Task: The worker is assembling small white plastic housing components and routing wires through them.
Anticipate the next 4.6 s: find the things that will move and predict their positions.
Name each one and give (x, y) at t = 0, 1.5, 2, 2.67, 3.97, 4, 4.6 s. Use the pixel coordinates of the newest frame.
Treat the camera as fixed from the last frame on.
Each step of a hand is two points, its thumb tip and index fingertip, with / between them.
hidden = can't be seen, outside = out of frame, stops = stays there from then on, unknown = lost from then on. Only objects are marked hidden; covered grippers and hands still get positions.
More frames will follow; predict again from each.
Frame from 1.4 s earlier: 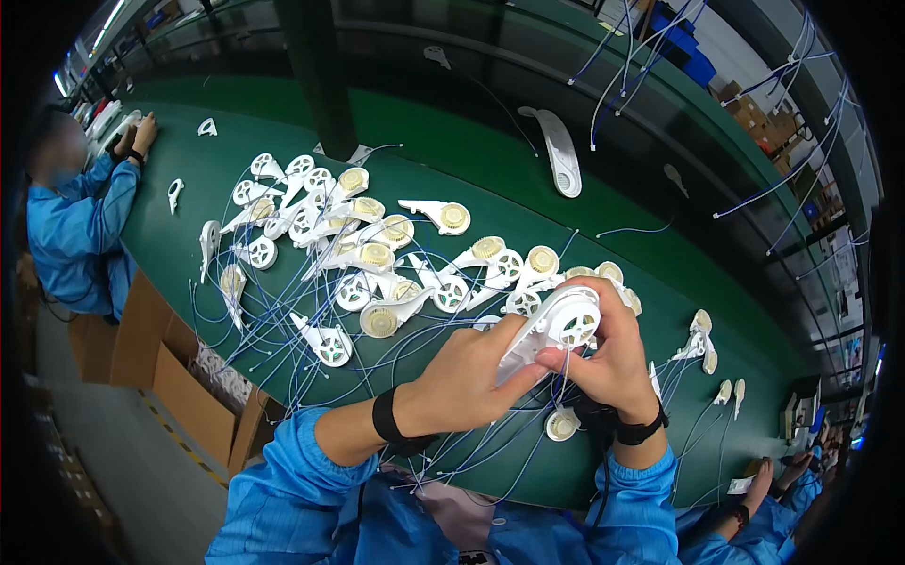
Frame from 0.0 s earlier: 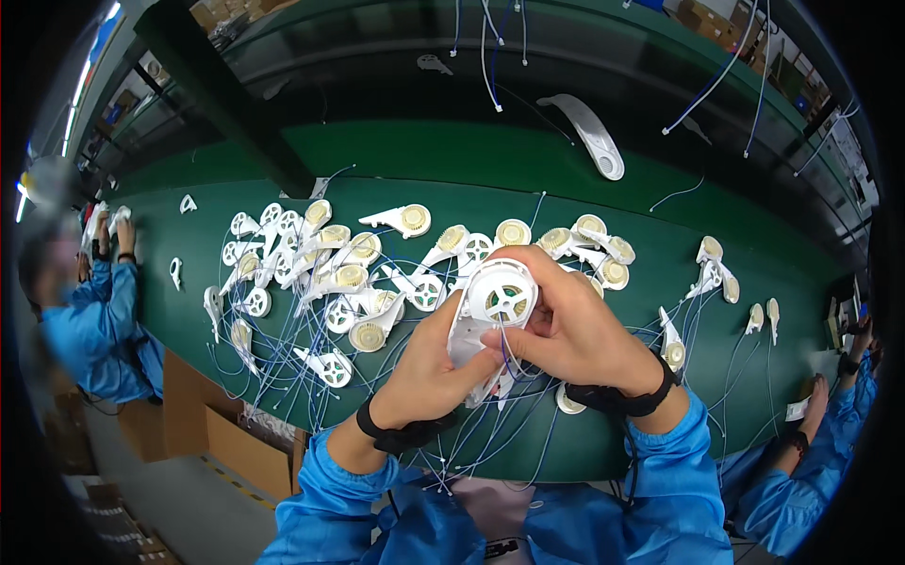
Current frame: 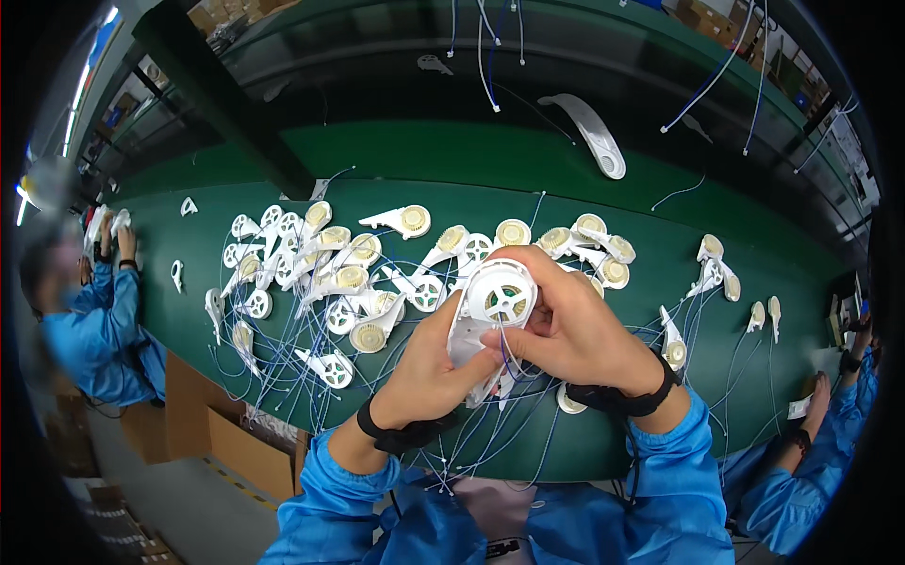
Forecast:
white wired speaker holder: (696, 126) (741, 150) (773, 289) hidden hidden hidden hidden
long white plastic housing: (593, 133) (593, 133) (593, 133) (714, 154) (473, 286) (475, 284) (480, 278)
white wired speaker holder: (433, 64) (433, 64) (433, 64) (433, 64) (617, 155) (627, 159) (658, 159)
left hand: (497, 355)/(496, 299) (476, 321)/(463, 274) (483, 325)/(479, 285) (484, 325)/(488, 291) (479, 317)/(492, 298) (480, 316)/(494, 297) (476, 299)/(487, 268)
right hand: (494, 336)/(492, 262) (739, 211)/(744, 220) (795, 342)/(794, 340) (710, 197)/(716, 196) (631, 170)/(634, 177) (638, 165)/(642, 168) (664, 183)/(675, 165)

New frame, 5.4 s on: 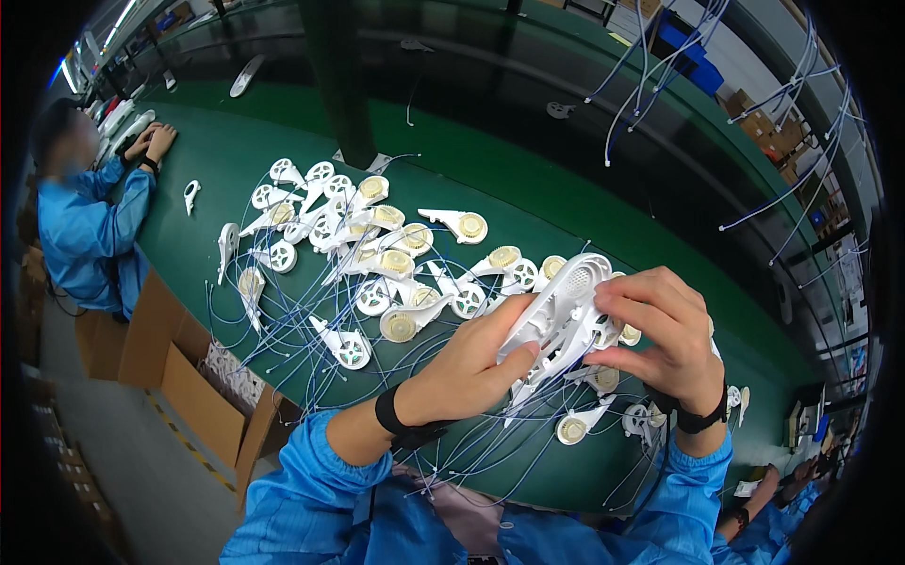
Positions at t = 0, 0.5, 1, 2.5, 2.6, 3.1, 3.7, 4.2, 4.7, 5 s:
long white plastic housing: (554, 318) (545, 314) (550, 323) (520, 315) (524, 317) (531, 321) (558, 303) (682, 240) stops
white wired speaker holder: (594, 333) (576, 310) (578, 310) (550, 303) (552, 304) (558, 310) (612, 268) (694, 253) stops
left hand: (533, 346)/(545, 304) (541, 351)/(546, 302) (546, 356)/(546, 325) (534, 345)/(526, 299) (534, 345)/(526, 296) (533, 353)/(533, 298) (530, 356)/(521, 270) (520, 352)/(527, 297) (532, 357)/(534, 321) (526, 357)/(530, 324)
right hand: (594, 357)/(606, 304) (595, 333)/(591, 289) (589, 331)/(590, 288) (547, 345)/(559, 253) (545, 344)/(557, 255) (547, 347)/(552, 267) (598, 292)/(606, 237) (709, 241)/(712, 244) (700, 218)/(709, 210) (682, 206)/(687, 207)

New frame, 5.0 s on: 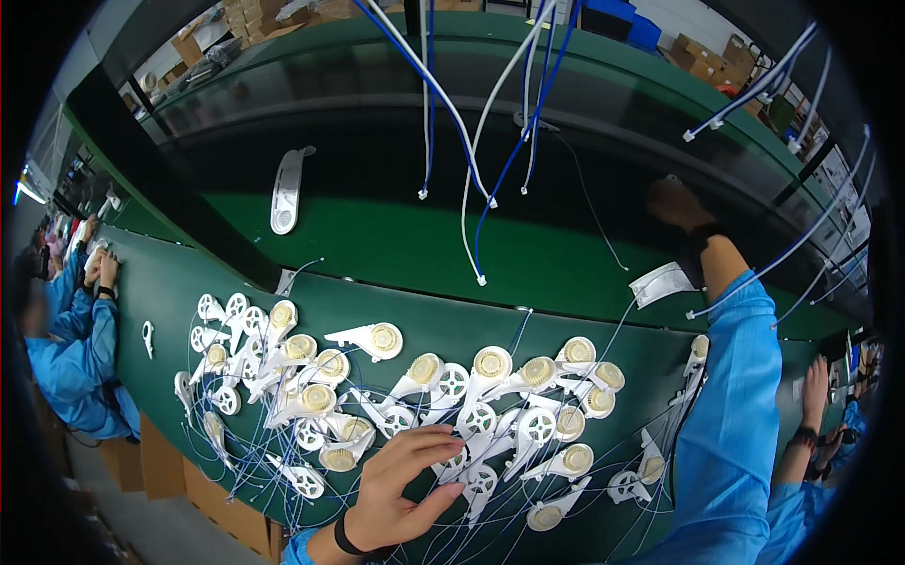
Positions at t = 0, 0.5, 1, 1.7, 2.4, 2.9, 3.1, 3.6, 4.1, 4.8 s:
long white plastic housing: (287, 191) (287, 191) (287, 191) (287, 191) (287, 191) (458, 208) (461, 204) (427, 323) outside (486, 432)
white wired speaker holder: (530, 121) (530, 121) (530, 121) (636, 157) (636, 398) hidden hidden hidden hidden (627, 371)
right hand: (650, 204)/(656, 201) (617, 255)/(621, 244) (644, 254)/(653, 249) (708, 252)/(711, 250) (637, 534)/(632, 505) (467, 253)/(509, 197) (473, 246)/(501, 197) (570, 303)/(548, 276) (623, 486)/(582, 415) (633, 399)/(639, 358)

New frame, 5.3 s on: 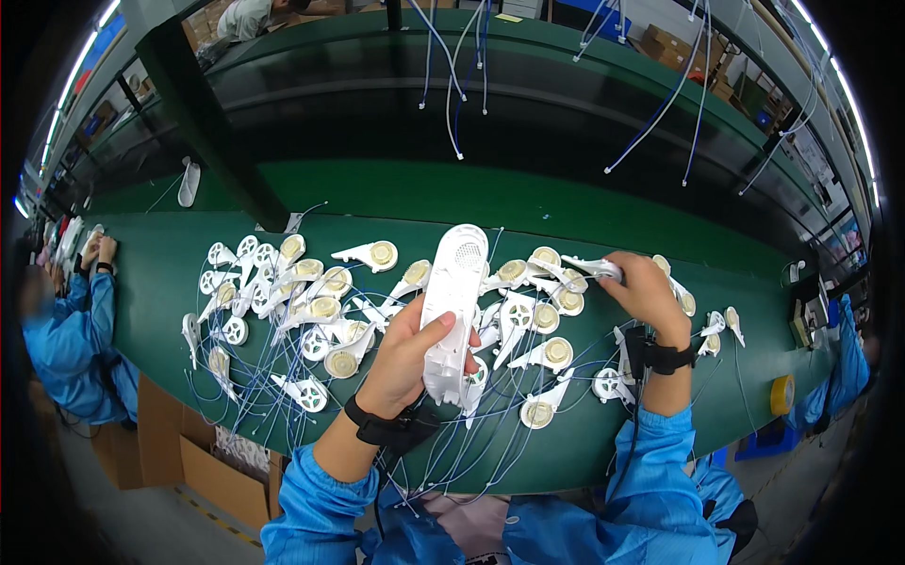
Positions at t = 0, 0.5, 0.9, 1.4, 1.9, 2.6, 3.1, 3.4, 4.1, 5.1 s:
long white plastic housing: (452, 311) (459, 320) (465, 328) (458, 329) (477, 337) (485, 351) (505, 346) (519, 344) stops
white wired speaker holder: (597, 267) (622, 320) (549, 319) (533, 319) (538, 322) (531, 335) (510, 338) stops
left hand: (450, 317)/(461, 303) (474, 349)/(476, 307) (486, 370)/(485, 318) (489, 371)/(482, 319) (498, 381)/(492, 333) (503, 380)/(492, 340) (488, 386)/(484, 335) (485, 387)/(485, 333) (480, 387)/(483, 337) (486, 385)/(488, 341)
right hand: (603, 287)/(606, 265) (633, 327)/(612, 289) (551, 332)/(550, 293) (531, 335)/(533, 294) (524, 335)/(524, 293) (507, 353)/(517, 310) (515, 376)/(504, 290) (512, 377)/(503, 290) (502, 374)/(497, 302) (502, 380)/(501, 318)

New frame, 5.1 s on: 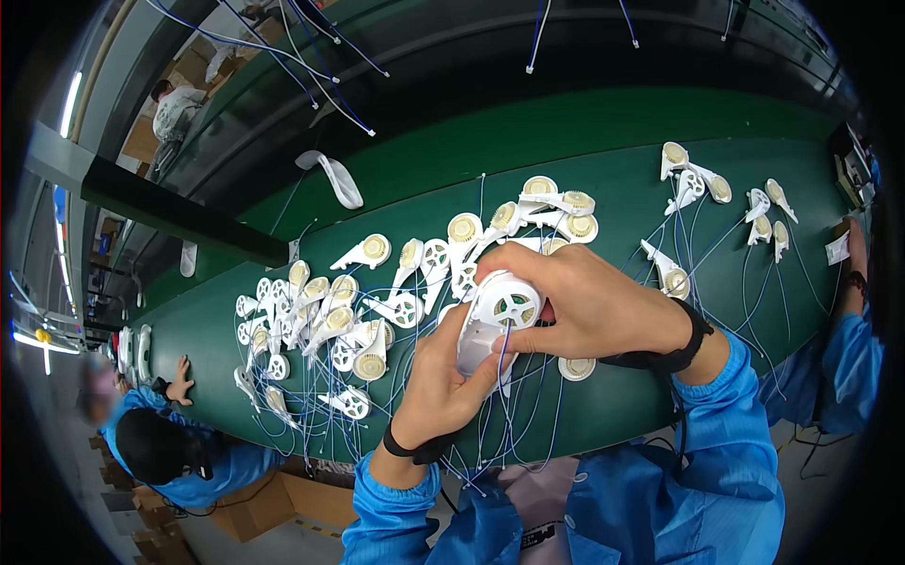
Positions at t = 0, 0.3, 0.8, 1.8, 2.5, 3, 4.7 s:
long white plastic housing: (486, 323) (486, 327) (483, 325) (576, 91) stops
long white plastic housing: (337, 178) (337, 178) (337, 178) (337, 178) (386, 312) (350, 293) (377, 281)
white wired speaker holder: (324, 109) (324, 109) (324, 109) (324, 109) (324, 109) hidden (548, 267)
left hand: (502, 353)/(491, 305) (501, 356)/(492, 308) (497, 355)/(485, 304) (436, 310)/(417, 267) (385, 283)/(449, 265) (400, 290)/(422, 267) (425, 301)/(423, 265)
right hand: (514, 345)/(490, 279) (511, 345)/(488, 280) (505, 338)/(483, 274) (506, 108)/(521, 95) (437, 231)/(410, 239) (438, 137)/(430, 142) (589, 253)/(573, 193)

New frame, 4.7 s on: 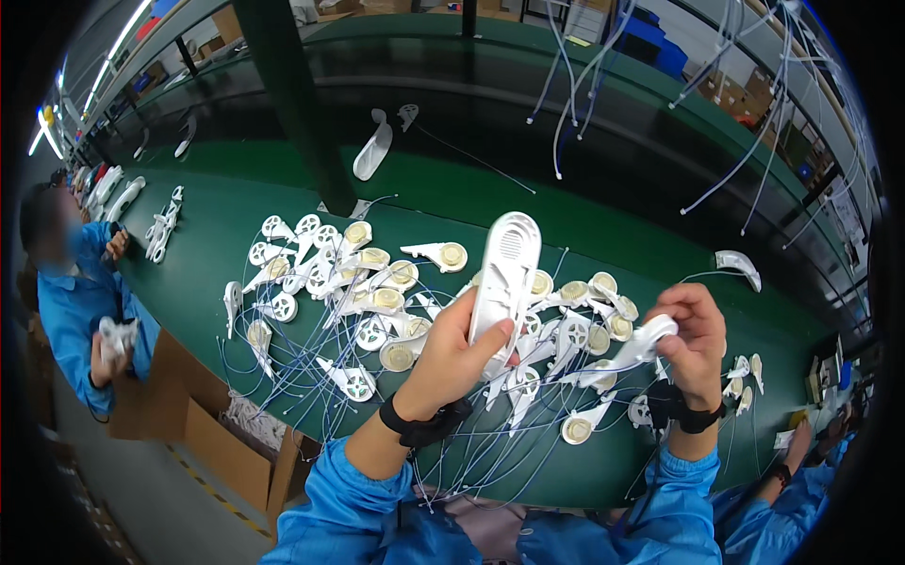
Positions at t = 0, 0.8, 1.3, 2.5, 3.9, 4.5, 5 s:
long white plastic housing: (503, 290) (550, 335) (549, 332) (526, 338) (515, 383) (511, 376) (518, 384)
white wired speaker holder: (646, 340) (591, 323) (590, 323) (554, 309) (491, 357) (483, 351) (493, 357)
left hand: (508, 325)/(514, 295) (543, 379)/(536, 343) (544, 374)/(532, 351) (536, 366)/(533, 340) (518, 368)/(507, 349) (507, 354)/(500, 345) (511, 355)/(511, 351)
right hand: (658, 344)/(657, 301) (587, 341)/(592, 306) (585, 341)/(593, 309) (529, 333)/(526, 295) (510, 381)/(502, 386) (502, 377)/(507, 391) (508, 375)/(509, 391)

